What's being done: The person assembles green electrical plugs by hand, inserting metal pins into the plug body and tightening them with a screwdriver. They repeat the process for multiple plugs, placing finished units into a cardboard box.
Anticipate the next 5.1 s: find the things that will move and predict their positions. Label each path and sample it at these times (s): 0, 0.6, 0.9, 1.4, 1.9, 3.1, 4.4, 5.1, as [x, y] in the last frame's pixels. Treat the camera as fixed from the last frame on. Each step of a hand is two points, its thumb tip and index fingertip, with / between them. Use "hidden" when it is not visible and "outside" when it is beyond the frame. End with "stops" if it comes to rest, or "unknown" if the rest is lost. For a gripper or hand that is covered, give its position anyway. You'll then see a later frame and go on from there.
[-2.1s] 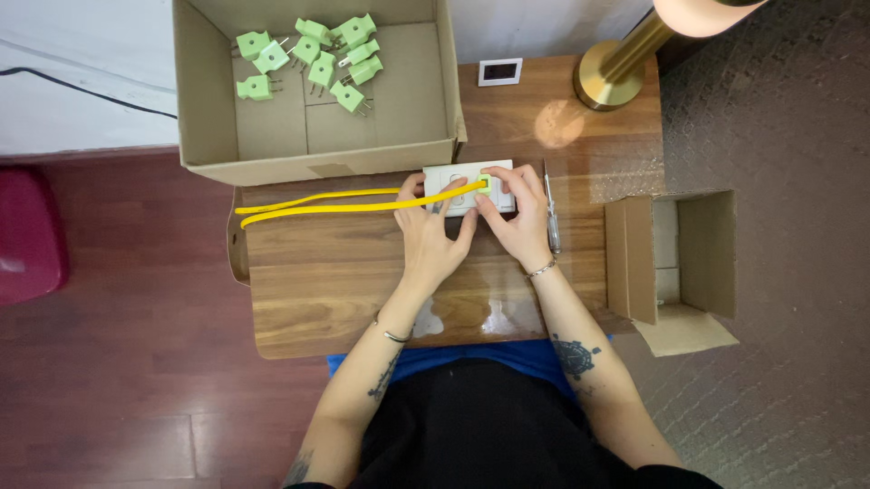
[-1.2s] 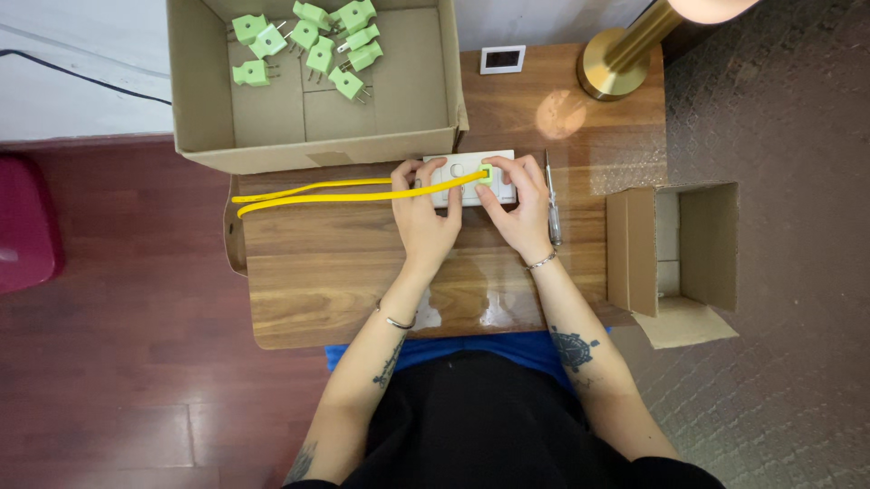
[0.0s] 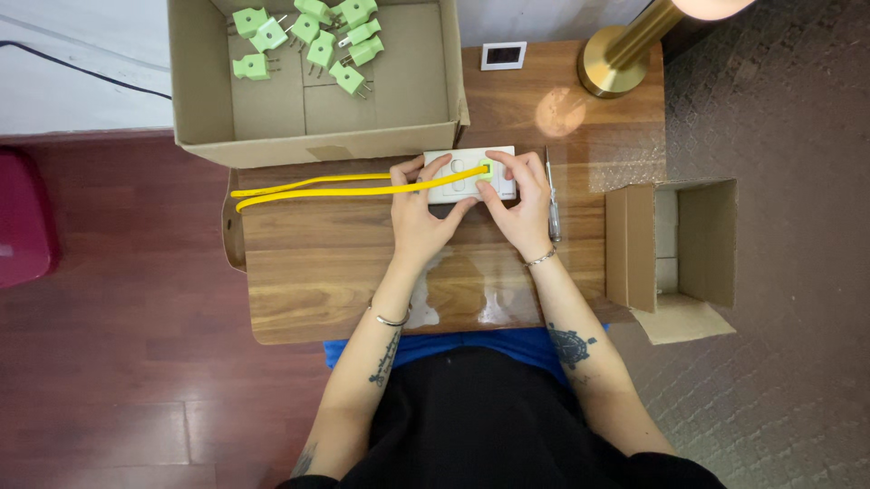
green plug body: [484, 170] [485, 170] [485, 170] [487, 170] [491, 170] [474, 237] stops
clear-handled screwdriver: [552, 200] [552, 200] [552, 200] [552, 200] [552, 200] [552, 200] [551, 195] [570, 209]
yellow cable: [356, 192] [354, 192] [355, 192] [355, 192] [357, 192] [339, 226] stops
left hand: [477, 198]/[449, 155] [475, 198]/[449, 155] [476, 198]/[450, 156] [477, 198]/[451, 156] [476, 198]/[450, 156] [474, 260]/[475, 253] [483, 246]/[473, 229] [483, 243]/[474, 226]
right hand: [480, 181]/[488, 152] [474, 181]/[485, 151] [474, 181]/[482, 157] [475, 178]/[481, 158] [478, 179]/[483, 159] [474, 249]/[477, 227] [540, 210]/[562, 216] [562, 206]/[578, 207]

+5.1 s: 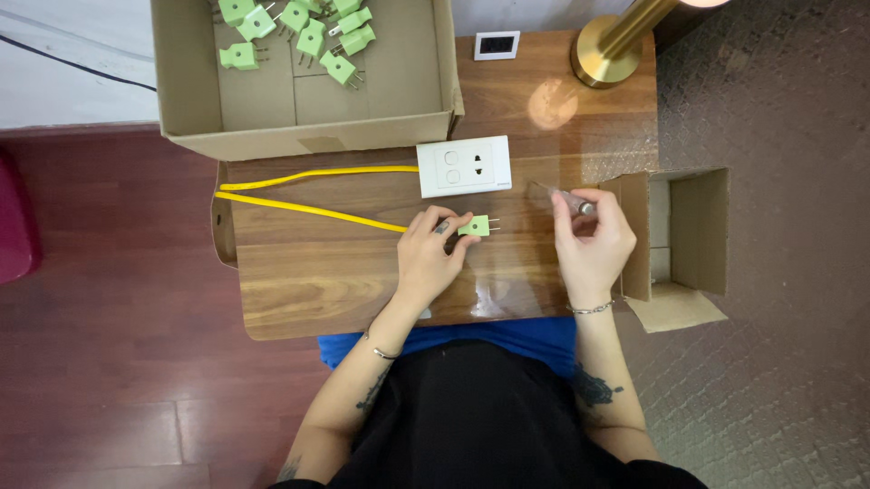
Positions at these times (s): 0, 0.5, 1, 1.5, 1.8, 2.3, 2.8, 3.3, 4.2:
clear-handled screwdriver: [565, 198] [519, 213] [504, 209] [495, 212] [493, 217] [491, 227] [490, 225] [497, 229] [489, 230]
right hand: [558, 197]/[573, 197] [506, 208]/[516, 208] [485, 207]/[504, 208] [476, 211]/[495, 214] [477, 219]/[484, 216] [494, 226]/[472, 209] [483, 228]/[483, 221] [472, 241]/[483, 223] [470, 242]/[480, 223]

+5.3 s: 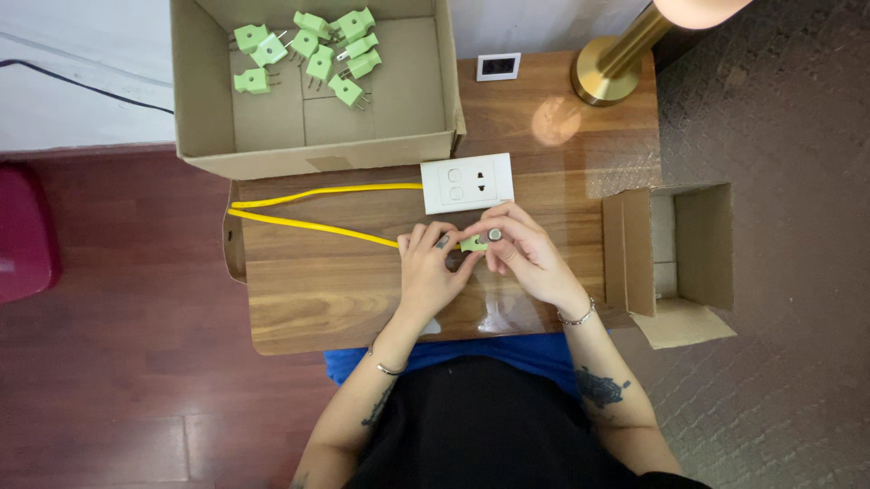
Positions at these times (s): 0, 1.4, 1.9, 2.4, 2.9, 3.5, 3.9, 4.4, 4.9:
clear-handled screwdriver: [489, 236] [492, 252] [489, 234] [489, 240] [491, 239] [524, 234] [564, 200] [547, 194] [547, 194]
right hand: [494, 238]/[470, 230] [470, 263]/[485, 243] [492, 238]/[471, 227] [477, 249]/[480, 232] [482, 246]/[479, 230] [521, 235]/[522, 220] [565, 210]/[571, 208] [549, 218]/[551, 210] [502, 234]/[498, 228]

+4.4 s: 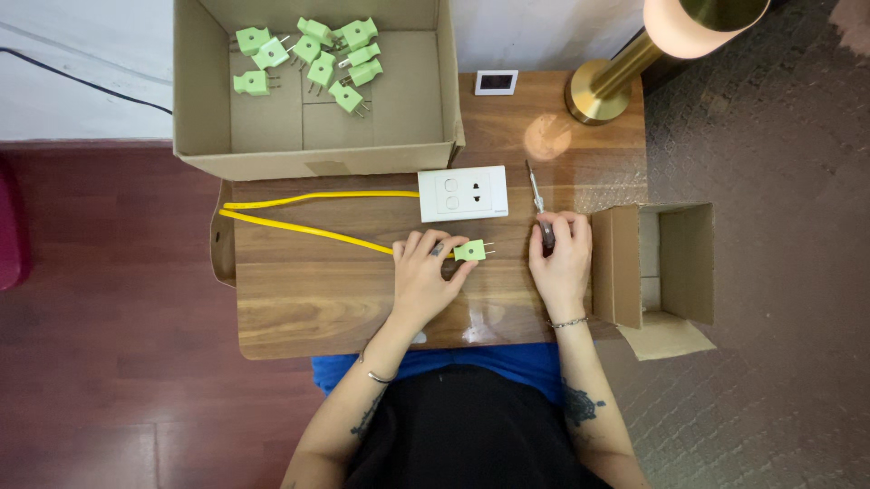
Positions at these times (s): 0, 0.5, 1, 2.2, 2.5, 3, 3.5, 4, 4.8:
left hand: [472, 264]/[465, 245] [471, 263]/[466, 243] [470, 265]/[465, 241] [439, 275]/[442, 256] [439, 270]/[441, 265] stops
right hand: [540, 229]/[542, 221] [495, 243]/[491, 237] [497, 240]/[491, 236] [470, 272]/[471, 255] [470, 272]/[471, 255] [468, 274]/[469, 252] [483, 258]/[484, 234] [495, 248]/[483, 234] [492, 251]/[480, 246]

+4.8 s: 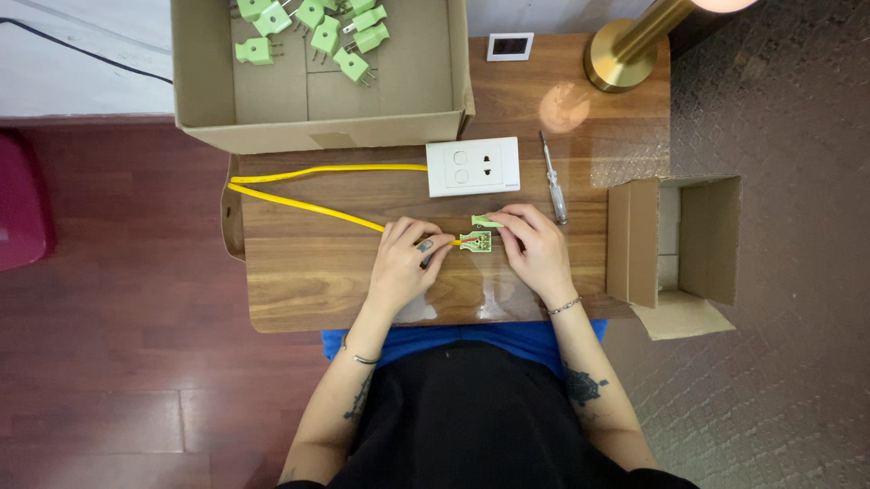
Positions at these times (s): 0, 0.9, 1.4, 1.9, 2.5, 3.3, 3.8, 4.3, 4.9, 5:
green plug cover: [485, 221] [501, 211] stops
right hand: [502, 226]/[489, 220] [511, 223]/[505, 213] [503, 235]/[499, 233] [497, 237]/[496, 237] [508, 233]/[507, 233] [496, 244]/[496, 240] [494, 249]/[495, 246] [505, 240]/[507, 240] stops

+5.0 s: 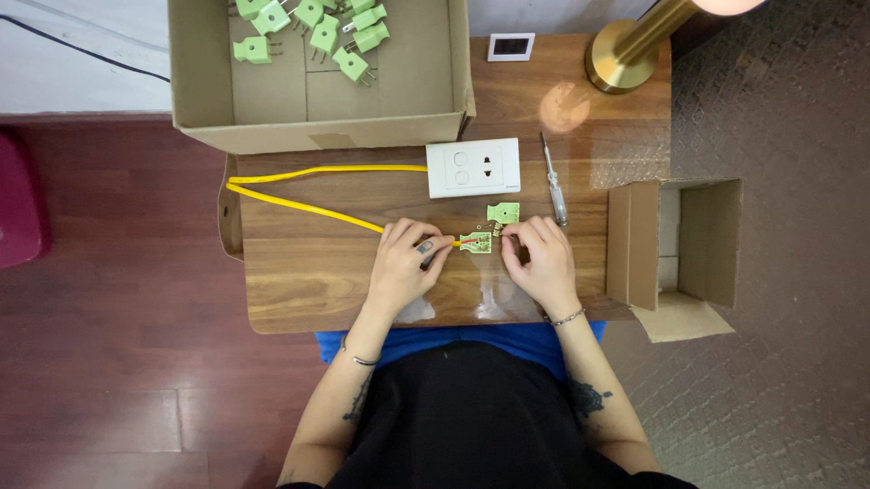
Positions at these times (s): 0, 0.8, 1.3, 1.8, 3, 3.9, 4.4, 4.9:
left hand: [447, 246]/[451, 243] [430, 254]/[444, 247] [427, 246]/[442, 238] [452, 217]/[462, 214] [473, 255]/[473, 232] stops
right hand: [505, 240]/[505, 237] [487, 252]/[489, 234] [488, 252]/[489, 233] [488, 252]/[489, 234] [486, 253]/[487, 235] [509, 241]/[509, 239] [508, 241]/[510, 241] [503, 243]/[502, 242]

